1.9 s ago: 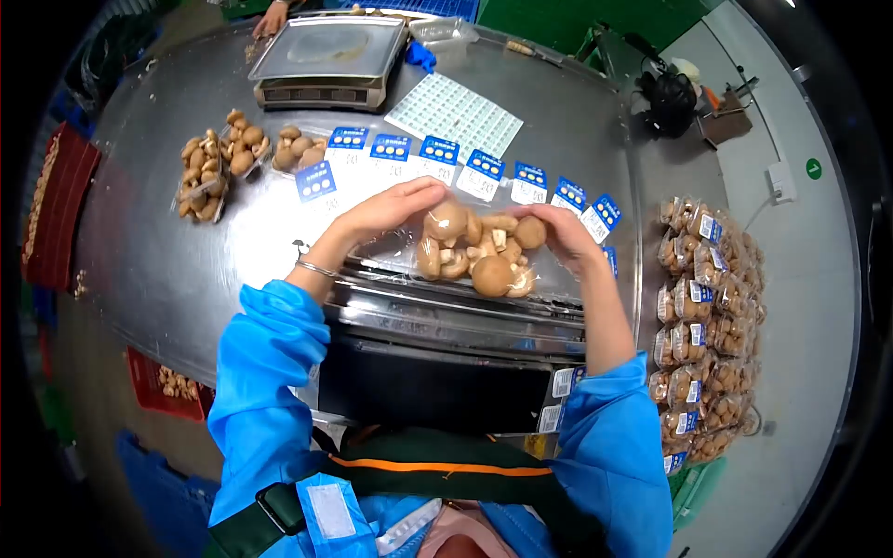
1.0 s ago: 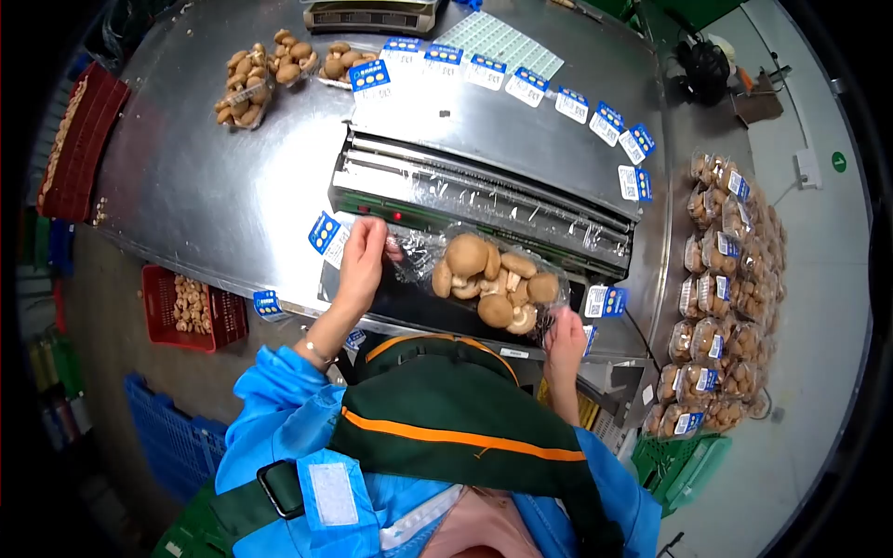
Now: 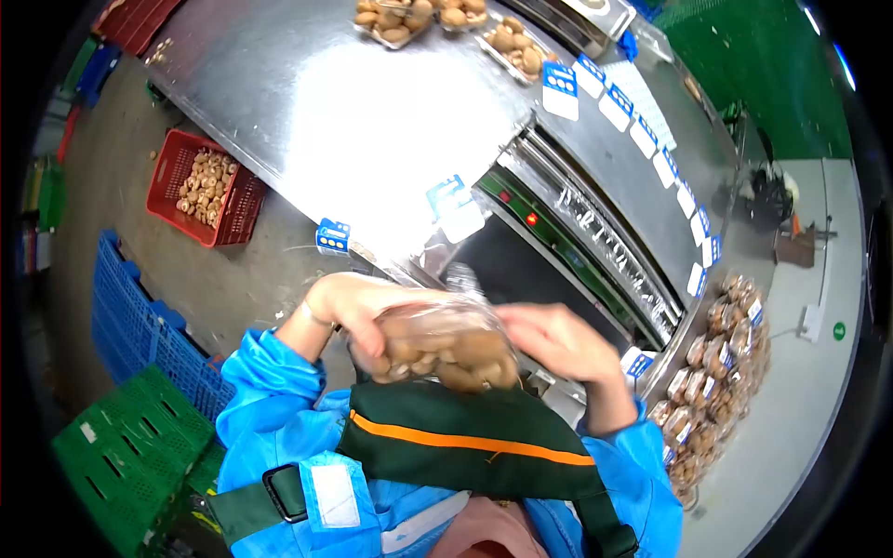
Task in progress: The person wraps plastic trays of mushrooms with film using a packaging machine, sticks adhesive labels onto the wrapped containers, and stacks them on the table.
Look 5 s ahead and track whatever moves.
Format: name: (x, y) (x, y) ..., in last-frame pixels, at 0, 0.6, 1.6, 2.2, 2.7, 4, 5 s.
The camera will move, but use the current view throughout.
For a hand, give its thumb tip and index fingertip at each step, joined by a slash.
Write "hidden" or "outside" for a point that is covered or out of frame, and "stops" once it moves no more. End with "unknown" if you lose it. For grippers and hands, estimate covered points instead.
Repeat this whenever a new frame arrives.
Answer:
clear plastic tray of mushrooms: (440, 346) (326, 214) (679, 376) (723, 382) stops
clear plastic tray of mushrooms: (396, 8) (396, 8) (396, 8) (396, 8) outside (679, 228) (679, 228)
blue and white adhesive label: (455, 208) (386, 280) (688, 383) (733, 384) hidden (737, 382) (737, 382)
clear plastic wrapping film: (603, 237) (603, 237) (603, 237) (603, 237) (603, 237) (621, 268) (601, 252)
left hand: (383, 350)/(468, 310) (273, 206)/(323, 186) (697, 380)/(698, 358) (649, 235)/(651, 195) (378, 0)/(369, 1) (612, 194)/(605, 172) (597, 212)/(573, 203)
right hand: (509, 330)/(495, 305) (407, 254)/(408, 252) (683, 398)/(681, 374) (724, 388)/(717, 384) (677, 393)/(669, 390) (675, 325)/(676, 328) (662, 309)/(660, 314)

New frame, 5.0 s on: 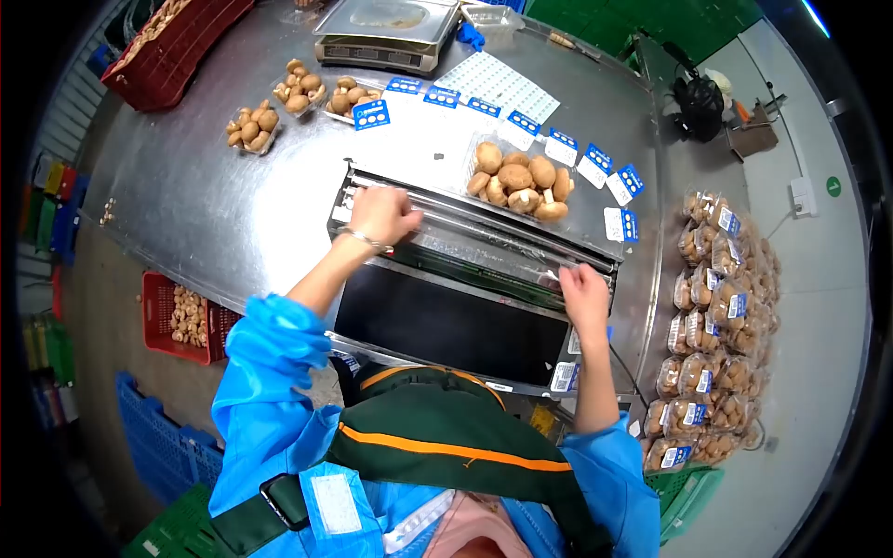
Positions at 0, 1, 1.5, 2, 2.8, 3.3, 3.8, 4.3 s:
clear plastic tray of mushrooms: (520, 181) (519, 192) (475, 316) (440, 381) (285, 299) (229, 244) (324, 298) (497, 288)
blue and white adhesive label: (373, 124) (373, 124) (373, 124) (373, 124) (373, 124) (348, 143) (317, 280) (495, 274)
clear plastic wrapping film: (477, 248) (511, 217) (468, 314) (439, 383) (476, 248) stops
left hand: (418, 218)/(396, 221) (476, 134)/(485, 149) (388, 263)/(394, 274) (333, 319)/(331, 338) (225, 290)/(289, 279) (193, 263)/(241, 227) (285, 253)/(351, 252) (448, 259)/(503, 273)
right hand: (563, 276)/(567, 281) (585, 185)/(561, 204) (540, 330)/(526, 329) (556, 386)/(547, 393) (326, 162)/(317, 136) (364, 133)/(366, 137) (315, 264)/(311, 234) (553, 369)/(538, 349)

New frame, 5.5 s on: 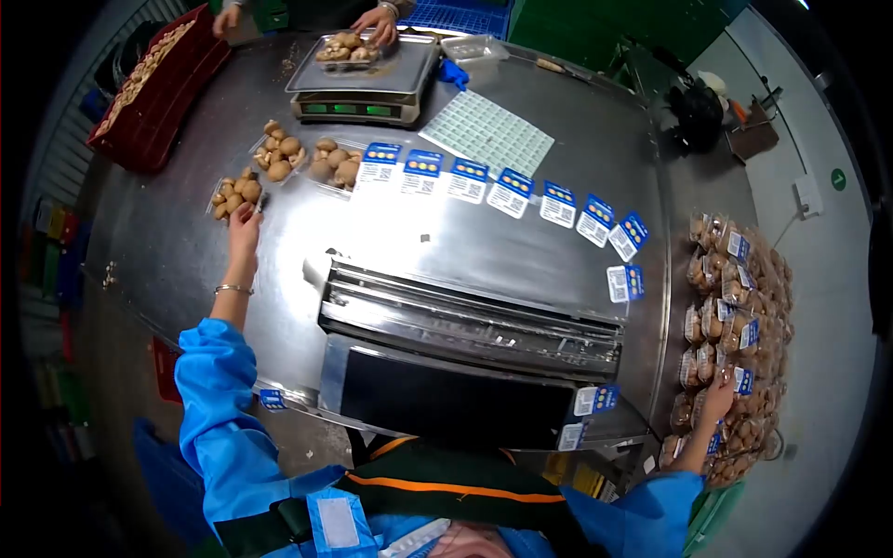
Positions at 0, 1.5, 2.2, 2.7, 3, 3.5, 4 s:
clear plastic tray of mushrooms: (731, 379) (707, 412) (733, 379) stops
clear plastic tray of mushrooms: (336, 165) (417, 190) (515, 261) (515, 261) (515, 261) (507, 263) (466, 402)
blue and white adhesive label: (742, 381) (717, 413) (742, 381) stops
clear plastic wrapping film: (467, 328) (467, 328) (481, 325) (479, 354) (513, 257) (495, 273) (459, 390)
left hand: (258, 211)/(251, 203) (347, 204)/(350, 193) (373, 322)/(360, 308) (360, 360)/(342, 378) (389, 148)/(423, 154) (475, 212)/(484, 235) (394, 398)/(402, 395)
right hand: (716, 382)/(722, 375) (715, 420)/(720, 421) (601, 360)/(605, 357) (606, 398)/(610, 417) (689, 238)/(683, 235) (574, 240)/(552, 247) (540, 409)/(520, 403)

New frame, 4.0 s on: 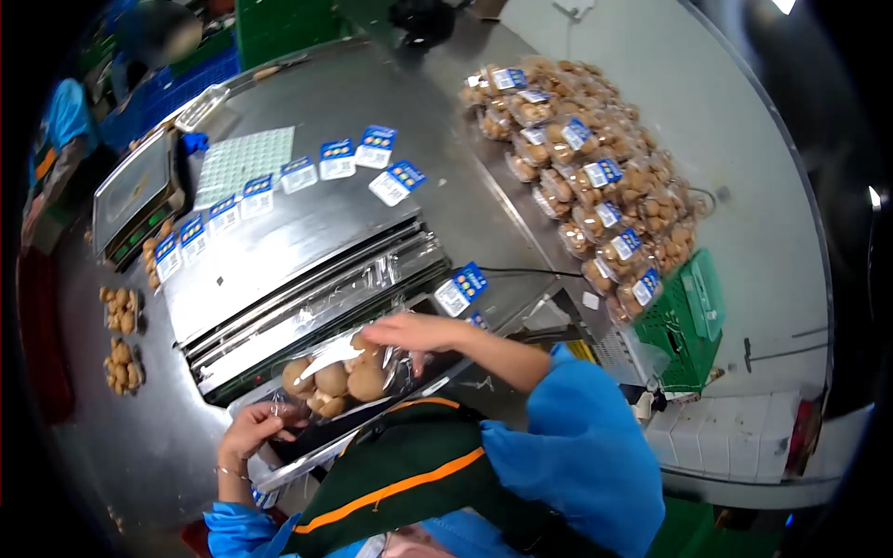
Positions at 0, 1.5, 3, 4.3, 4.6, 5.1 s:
clear plastic tray of mushrooms: (339, 375) (336, 374) (645, 239) (617, 213) stops
clear plastic tray of mushrooms: (158, 251) (158, 251) hidden (132, 253) (114, 242) (264, 246)
blue and white adhesive label: (473, 333) (473, 333) (654, 231) hidden hidden (627, 210)
clear plastic wrapping film: (339, 371) (321, 309) stops
left hand: (272, 411)/(289, 408) (285, 367)/(335, 353) (510, 302)/(502, 263) (125, 288)/(129, 287) (100, 281)/(105, 281) (241, 281)/(238, 286)
right hand: (370, 333)/(370, 342) (506, 321)/(488, 336) (662, 239)/(652, 235) (279, 270)/(273, 263) (215, 254)/(203, 219) (285, 219)/(280, 205)

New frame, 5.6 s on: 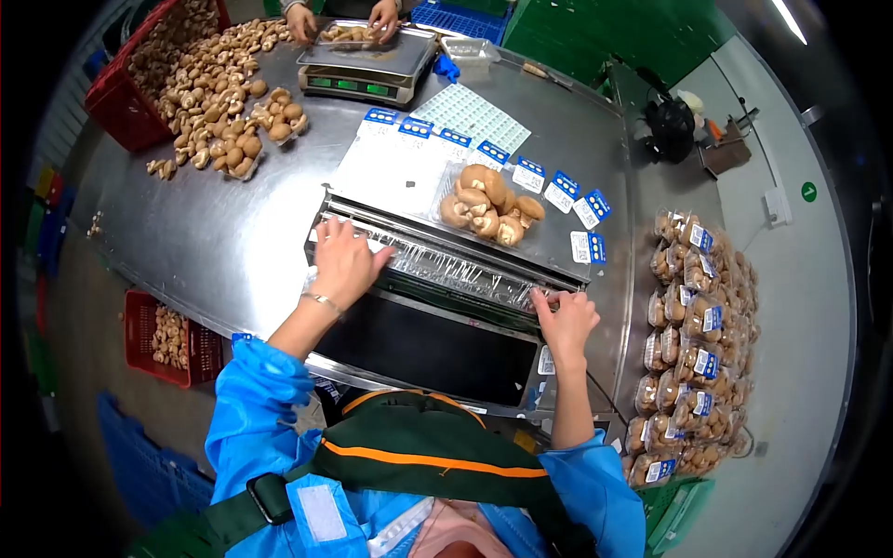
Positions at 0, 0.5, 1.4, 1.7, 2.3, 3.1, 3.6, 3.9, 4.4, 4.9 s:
clear plastic tray of mushrooms: (490, 205) (490, 205) (483, 246) (445, 339) (416, 400) (482, 399) (494, 319) (485, 347) (612, 412) (680, 451)
blue and white adhesive label: (548, 360) (548, 360) (548, 360) (548, 360) (548, 360) (548, 360) (541, 401) (499, 335) (587, 409) (686, 447)
clear plastic wrapping film: (449, 269) (456, 295) (473, 263) (441, 338) (408, 403) (448, 270) stops
left hand: (387, 252)/(362, 246) (344, 263)/(321, 285) (447, 187)/(458, 203) (367, 307)/(376, 316) (307, 343)/(309, 354) (448, 363)/(475, 382) (432, 279)/(485, 303) (446, 310)/(493, 323) (586, 395)/(587, 383) (490, 434)/(478, 435)
right hand: (539, 297)/(554, 305) (592, 338)/(598, 358) (546, 229)/(525, 236) (507, 333)/(492, 331) (508, 416)/(503, 425) (575, 381)/(573, 376) (591, 378)/(597, 366) (521, 351)/(579, 329) (598, 424)/(588, 399) (686, 468)/(678, 466)

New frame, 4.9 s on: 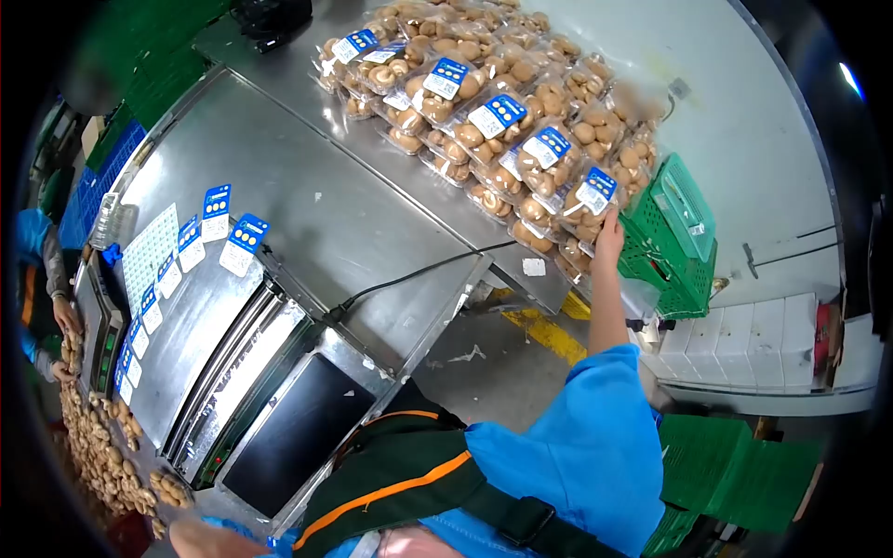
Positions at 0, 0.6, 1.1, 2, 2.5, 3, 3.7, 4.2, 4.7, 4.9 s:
clear plastic tray of mushrooms: (491, 123) (491, 123) (500, 114) (506, 95) (299, 248) stops
clear plastic tray of mushrooms: (589, 205) (592, 202) (602, 202) (579, 185) (575, 189) (431, 359) stops
clear plastic tray of mushrooms: (170, 488) (170, 488) (170, 488) (170, 488) (170, 488) (170, 488) (176, 486) (161, 522) (148, 379) (137, 399)
blue and white adhesive label: (590, 194) (595, 187) (611, 185) (590, 172) (580, 175) hidden hidden hidden (448, 351) (448, 351)
left hand: (272, 543)/(294, 529) (453, 167)/(499, 136) (484, 132)/(503, 116) (504, 133)/(514, 109) (505, 189)/(536, 154) (122, 472)/(107, 467) (167, 501)/(166, 501) (175, 546)/(174, 543) (154, 399)/(157, 392) (163, 442)/(155, 438)
right hand: (617, 212)/(610, 214) (615, 206)/(614, 214) (626, 209)/(620, 215) (600, 203)/(590, 199) (588, 197)/(594, 191) (154, 314)/(147, 310) (187, 464)/(184, 461) (171, 503)/(162, 500) (166, 375)/(142, 323) (188, 354)/(173, 309)

